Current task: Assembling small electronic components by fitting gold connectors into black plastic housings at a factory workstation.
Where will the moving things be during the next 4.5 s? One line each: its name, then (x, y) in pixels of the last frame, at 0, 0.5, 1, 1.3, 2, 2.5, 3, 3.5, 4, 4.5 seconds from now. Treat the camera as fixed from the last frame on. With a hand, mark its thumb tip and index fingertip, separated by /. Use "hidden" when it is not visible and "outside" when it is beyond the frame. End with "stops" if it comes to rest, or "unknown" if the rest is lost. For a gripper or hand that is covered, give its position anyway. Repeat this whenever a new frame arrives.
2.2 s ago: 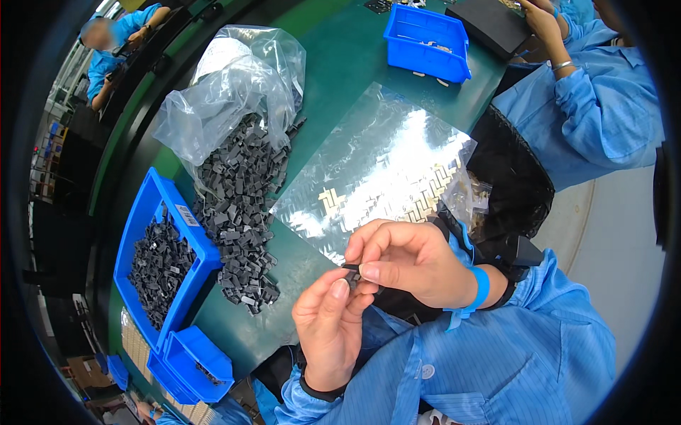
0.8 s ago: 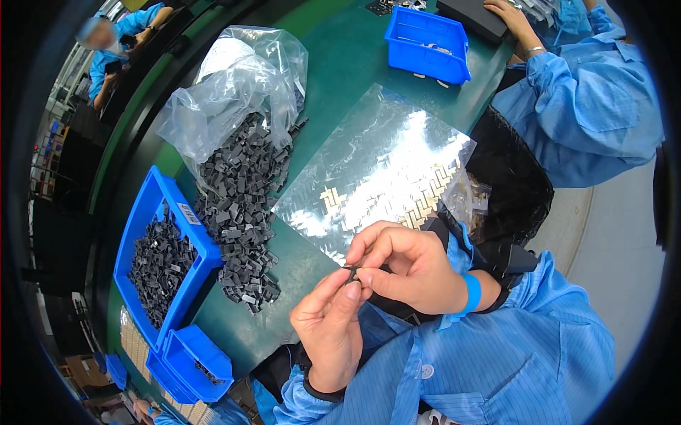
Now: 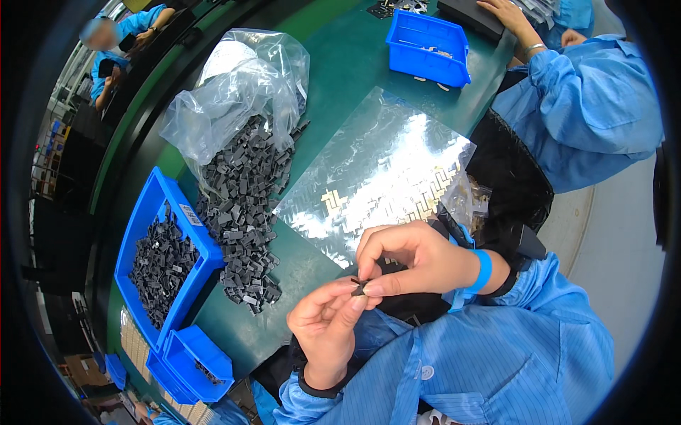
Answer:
small black plastic housing: (360, 289) (370, 302) (362, 285) (376, 294) hidden hidden hidden hidden hidden hidden
small gold connector strip: (329, 201) (329, 201) (329, 201) (329, 201) (329, 201) (321, 212) (341, 205) (374, 282) (370, 282) (379, 283)
left hand: (359, 306)/(350, 285) (372, 310)/(349, 265) (345, 296)/(349, 277) (356, 305)/(366, 291) (289, 285)/(261, 258) (338, 243)/(316, 225) (344, 243)/(312, 223) (366, 303)/(372, 289) (371, 296)/(375, 286) (375, 299)/(377, 287)
right hand: (370, 303)/(366, 292) (377, 304)/(372, 303) (360, 286)/(373, 282) (366, 275)/(379, 273) (396, 278)/(402, 276) (353, 245)/(362, 245) (347, 234)/(354, 235) (379, 275)/(381, 274) (382, 277)/(382, 276) (388, 278)/(385, 277)

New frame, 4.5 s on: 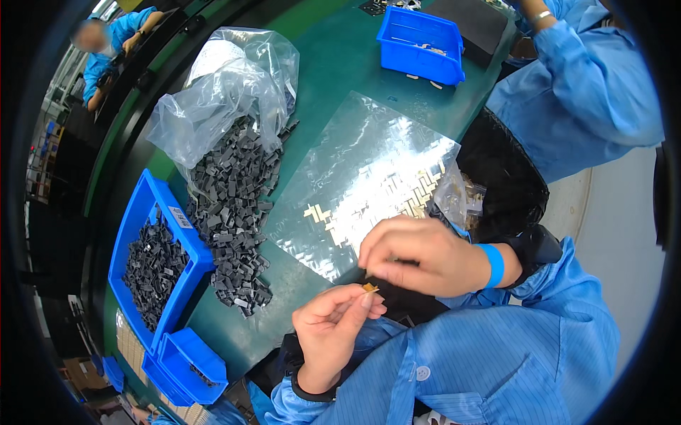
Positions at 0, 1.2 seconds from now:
small gold connector strip: (369, 288) (355, 284)
left hand: (366, 303)/(368, 290) (352, 297)/(355, 287)
right hand: (378, 282)/(376, 281) (371, 293)/(359, 290)

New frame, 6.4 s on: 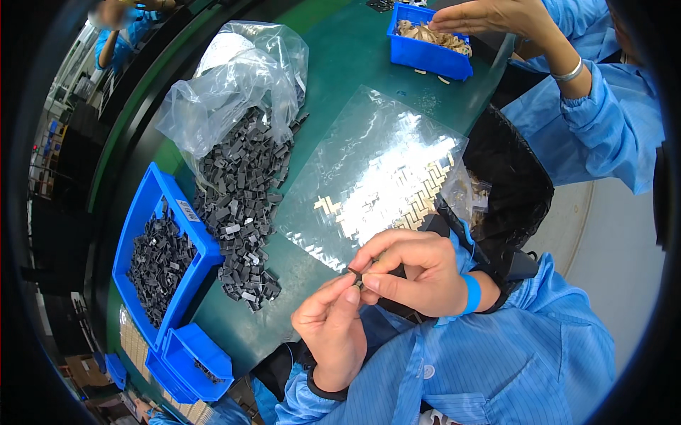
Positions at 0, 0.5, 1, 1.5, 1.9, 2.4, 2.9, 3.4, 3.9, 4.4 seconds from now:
small black plastic housing: (358, 280) (357, 288) (370, 300) (366, 290) (352, 306) hidden hidden hidden hidden hidden
small gold connector strip: hidden hidden hidden hidden hidden hidden (352, 232) (361, 210) (368, 273) (379, 277)
left hand: (348, 296)/(349, 279) (352, 301)/(344, 286) (368, 308)/(346, 265) (353, 298)/(362, 280) (319, 315)/(320, 298) (255, 301)/(208, 270) (350, 259)/(329, 236) (358, 264)/(303, 240) (360, 290)/(368, 279) (371, 290)/(372, 281)

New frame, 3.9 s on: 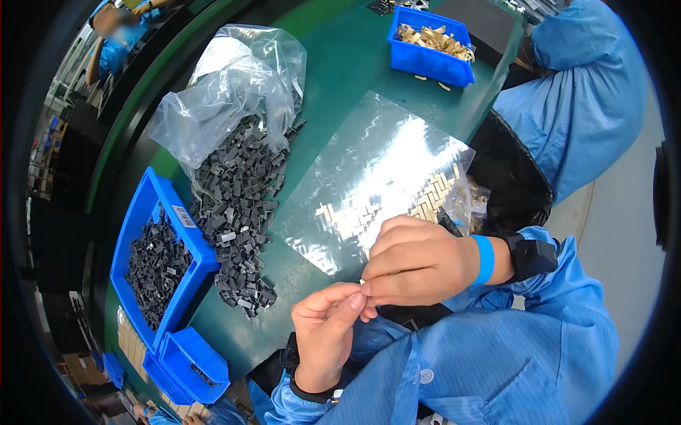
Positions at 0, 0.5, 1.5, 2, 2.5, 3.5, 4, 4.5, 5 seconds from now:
small gold connector strip: (363, 283) (373, 288) (360, 288) (360, 285) hidden hidden (364, 241) (353, 256) (344, 286)
small black plastic housing: hidden hidden hidden hidden hidden hidden hidden (307, 284) (352, 297)
left hand: (355, 299)/(362, 289) (366, 300)/(366, 290) (352, 296)/(356, 287) (349, 294)/(362, 292) (343, 296)/(357, 286) (365, 319)/(380, 316) (265, 248)/(257, 235) (295, 285)/(296, 271) (345, 304)/(349, 275)
right hand: (365, 265)/(363, 263) (379, 266)/(374, 263) (376, 293)/(364, 289) (374, 294)/(358, 287) unknown

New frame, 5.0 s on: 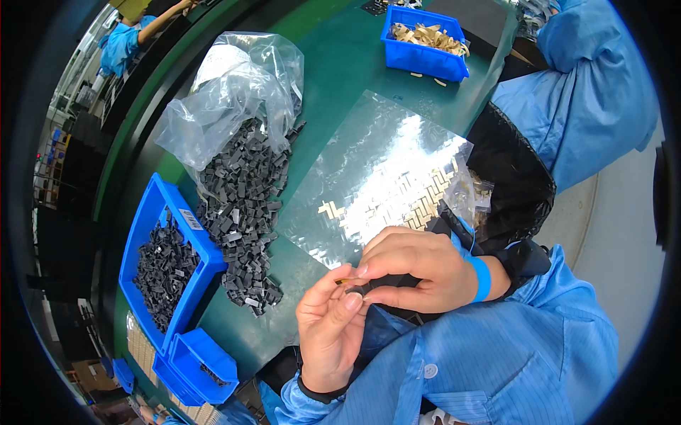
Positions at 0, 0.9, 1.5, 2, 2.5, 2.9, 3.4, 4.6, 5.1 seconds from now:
small gold connector strip: (347, 282) (359, 273) (357, 274) (359, 274) (363, 280) (362, 275) (382, 265) (364, 271) (359, 278)
small black plastic housing: (354, 291) (359, 285) (359, 283) (361, 286) (361, 285) (362, 282) (360, 275) (366, 278) (356, 283)
left hand: (347, 298)/(351, 270) (361, 303)/(351, 277) (354, 300)/(349, 274) (354, 302)/(350, 276) (353, 300)/(352, 280) (354, 296)/(353, 278) (354, 289)/(355, 271) (358, 293)/(357, 272) (356, 296)/(346, 280)
right hand: (367, 322)/(369, 317) (362, 339)/(364, 332) (360, 340)/(361, 333) (359, 343)/(361, 335) (361, 343)/(361, 335) (361, 339)/(361, 332) (362, 340)/(362, 332) (360, 335)/(358, 326) (370, 318)/(368, 309)

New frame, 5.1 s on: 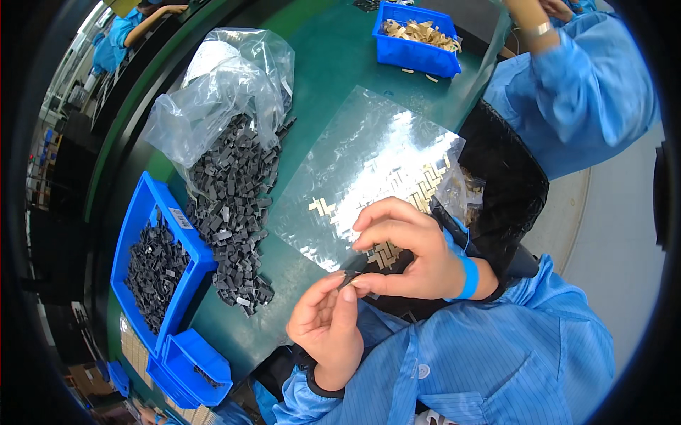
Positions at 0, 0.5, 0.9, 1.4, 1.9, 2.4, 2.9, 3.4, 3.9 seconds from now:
small black plastic housing: (348, 280) (362, 290) (360, 297) (366, 285) hidden hidden hidden hidden hidden
small gold connector strip: (316, 206) (316, 206) (316, 206) (316, 206) (316, 206) (316, 206) (325, 216) (345, 195) (347, 262)
left hand: (347, 293)/(337, 278) (366, 300)/(336, 266) (366, 308)/(348, 271) (347, 300)/(364, 279) (122, 296)/(94, 281) (319, 249)/(299, 228) (335, 239)/(312, 223) (312, 246)/(246, 243) (342, 278)/(354, 265)
right hand: (363, 316)/(360, 306) (374, 296)/(373, 291) (357, 303)/(371, 300) (358, 272)/(365, 271) (400, 273)/(402, 271) (397, 278)/(397, 275) (331, 236)/(335, 235) (344, 244)/(346, 244) (357, 291)/(355, 286)

